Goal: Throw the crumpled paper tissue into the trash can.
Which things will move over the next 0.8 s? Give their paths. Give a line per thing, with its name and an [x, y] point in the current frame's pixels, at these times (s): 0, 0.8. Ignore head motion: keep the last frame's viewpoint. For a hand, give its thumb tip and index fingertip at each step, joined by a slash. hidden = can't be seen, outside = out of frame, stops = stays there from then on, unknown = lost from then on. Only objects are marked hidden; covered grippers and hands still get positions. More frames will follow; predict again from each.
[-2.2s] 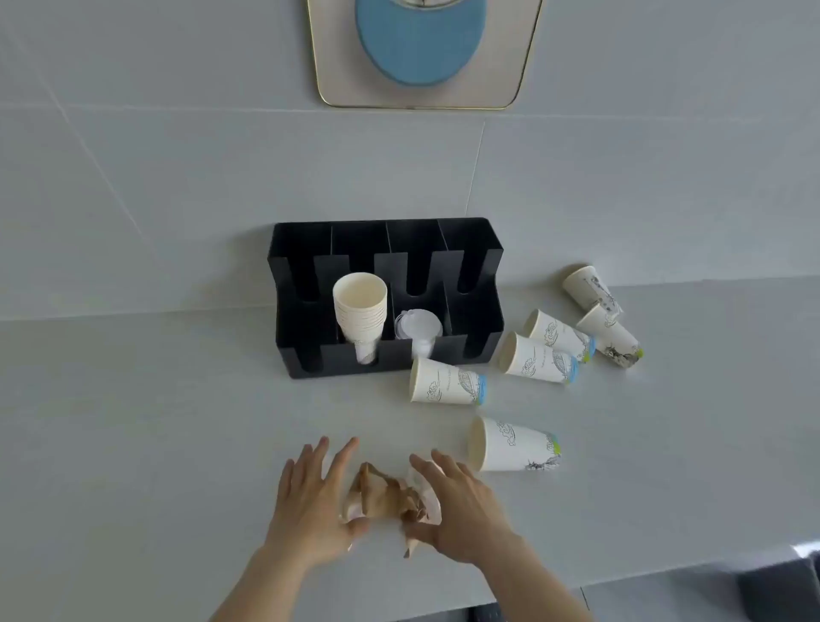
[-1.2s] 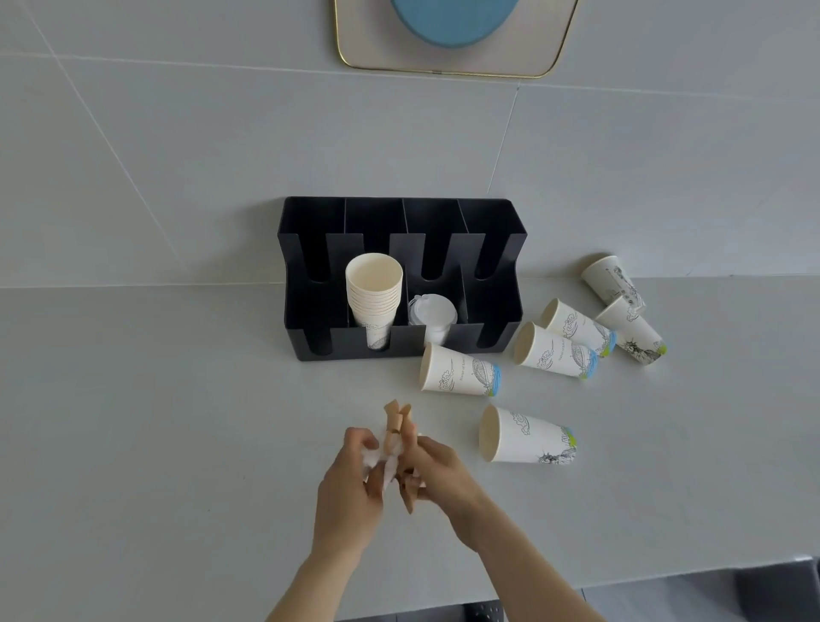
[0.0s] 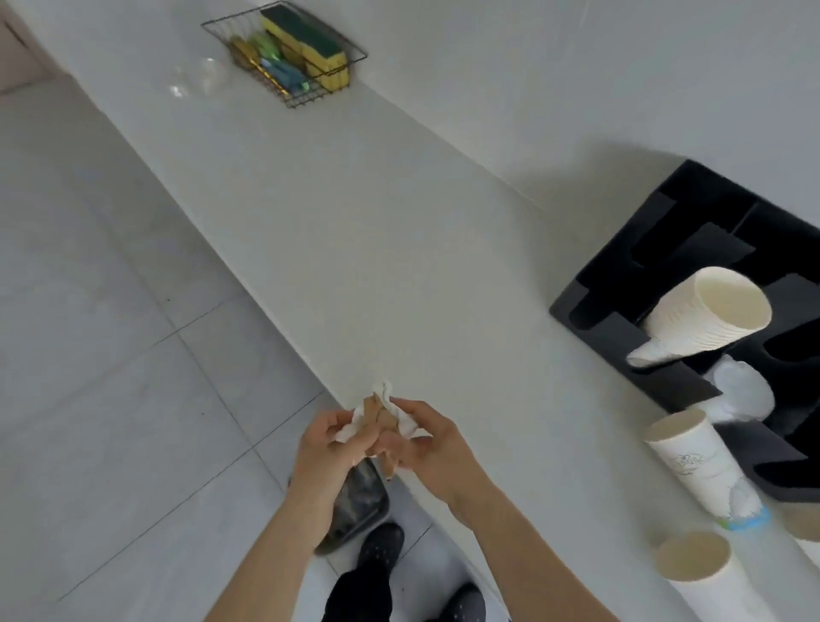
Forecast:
crumpled brown-stained paper tissue: [381, 421] [317, 482]
left hand: [392, 423]/[368, 420] [312, 480]/[305, 486]
right hand: [379, 435]/[383, 406] [318, 491]/[322, 480]

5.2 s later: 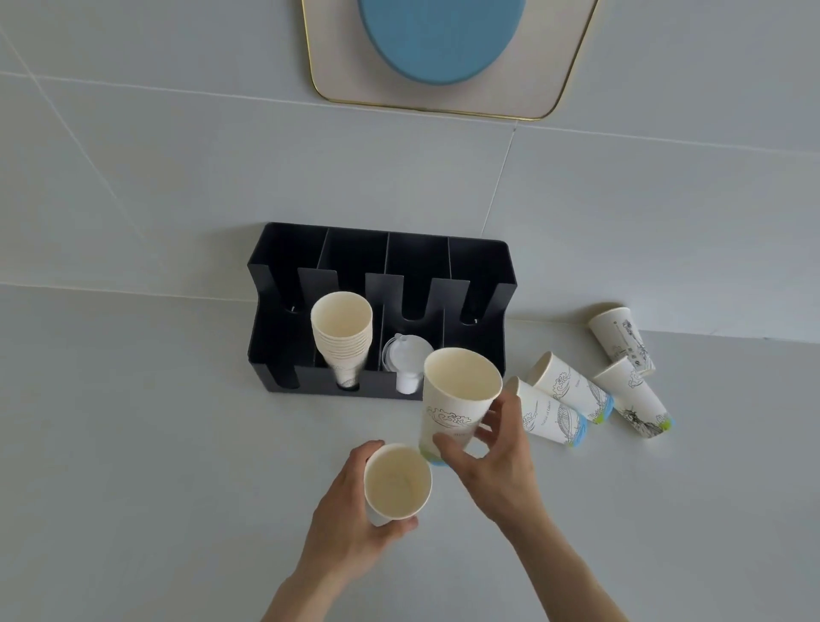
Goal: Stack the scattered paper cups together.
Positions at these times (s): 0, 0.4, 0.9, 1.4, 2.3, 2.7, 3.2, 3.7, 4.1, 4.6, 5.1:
white printed paper cup with green mark: [397, 483] [410, 511] [411, 486] [442, 459] [437, 474] [444, 486] [449, 479] [476, 446] [478, 449] [464, 478] [452, 500]
white printed paper cup with blue base: [455, 404] [411, 468] [412, 476] [440, 451] hidden hidden hidden hidden hidden hidden hidden
white printed paper cup with blue base: [548, 415] [548, 415] [548, 415] [530, 408] [472, 425] [458, 451] [452, 452] [472, 437] [474, 440] hidden hidden
white printed paper cup with blue-green base: [571, 387] [571, 387] [571, 387] [571, 387] [571, 387] [571, 387] [571, 387] [562, 383] [544, 402] [507, 411] [459, 465]
left hand: [418, 525]/[386, 449] [434, 528]/[400, 441] [435, 523]/[399, 437] [461, 491]/[425, 419] [463, 497]/[420, 420] [465, 502]/[428, 425] [476, 490]/[433, 417] [496, 476]/[455, 408] [496, 477]/[459, 411] [491, 500]/[451, 427] [473, 523]/[438, 420]
right hand: [436, 441]/[474, 393] [401, 517]/[429, 431] [431, 475]/[446, 433] [528, 439]/[538, 388] [464, 466]/[507, 380] [456, 492]/[478, 401] [463, 470]/[473, 416] [560, 407]/[576, 360] [541, 433]/[560, 393] [497, 457]/[521, 390] [466, 501]/[479, 421]

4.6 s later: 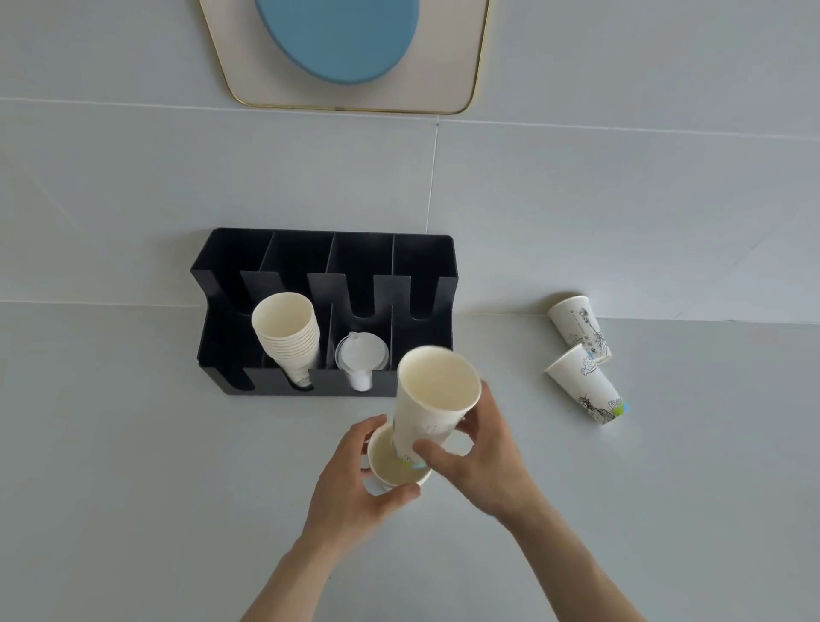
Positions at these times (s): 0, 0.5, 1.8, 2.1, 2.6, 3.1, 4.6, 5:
white printed paper cup with green mark: [395, 469] [378, 491] [501, 422] [502, 423] [504, 439] hidden [504, 423] [510, 432]
white printed paper cup with blue-green base: [432, 401] [387, 458] [504, 411] [503, 412] hidden hidden hidden hidden
white printed paper cup with green mark: [586, 383] [586, 383] [569, 380] [558, 348] [503, 407] [502, 412] hidden hidden
white paper cup with dark drawing: [580, 328] [580, 328] [580, 328] [580, 328] [580, 328] [580, 328] [492, 377] [506, 402]
left hand: [420, 490]/[386, 420] [398, 513]/[369, 414] [515, 448]/[482, 387] [518, 447]/[481, 386] [520, 449]/[477, 376] [522, 439]/[483, 379] [508, 431]/[480, 374] [488, 389]/[477, 365]
right hand: [417, 447]/[444, 380] [391, 492]/[409, 413] [563, 400]/[590, 368] [550, 383]/[562, 339] [519, 438]/[519, 369] [517, 420]/[513, 381] [500, 419]/[510, 368] [517, 412]/[519, 366]

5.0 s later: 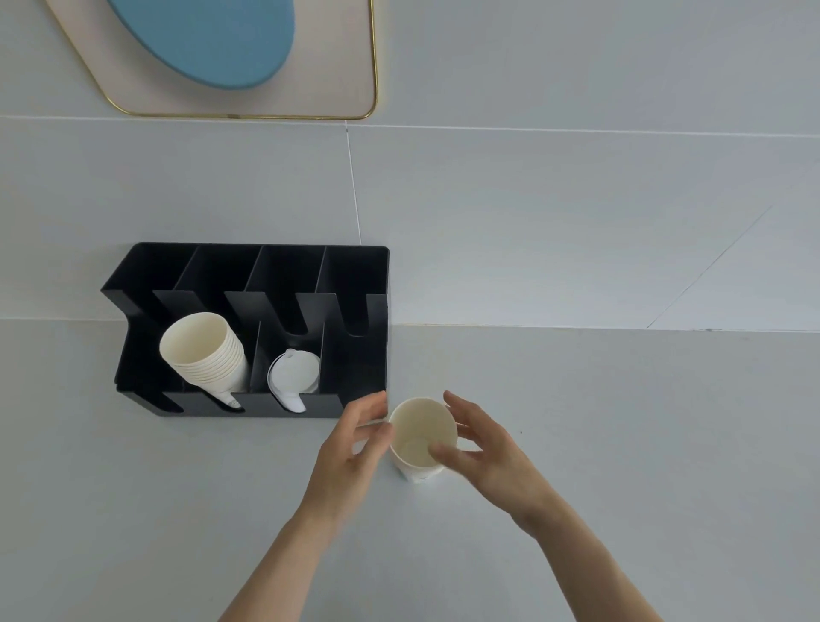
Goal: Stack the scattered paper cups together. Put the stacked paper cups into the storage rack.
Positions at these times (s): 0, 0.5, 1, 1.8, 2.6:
white printed paper cup with green mark: [419, 472] [422, 475] [326, 422] [132, 323] hidden
white paper cup with dark drawing: [422, 436] [427, 442] [295, 363] [45, 242] [112, 315]
left hand: [392, 425]/[390, 395] [397, 445]/[389, 429] [295, 354]/[293, 344] [76, 236]/[97, 244] [145, 315]/[148, 312]
right hand: [428, 449]/[443, 393] [452, 435]/[446, 419] [375, 348]/[364, 345] [161, 241]/[170, 242] [209, 314]/[215, 308]

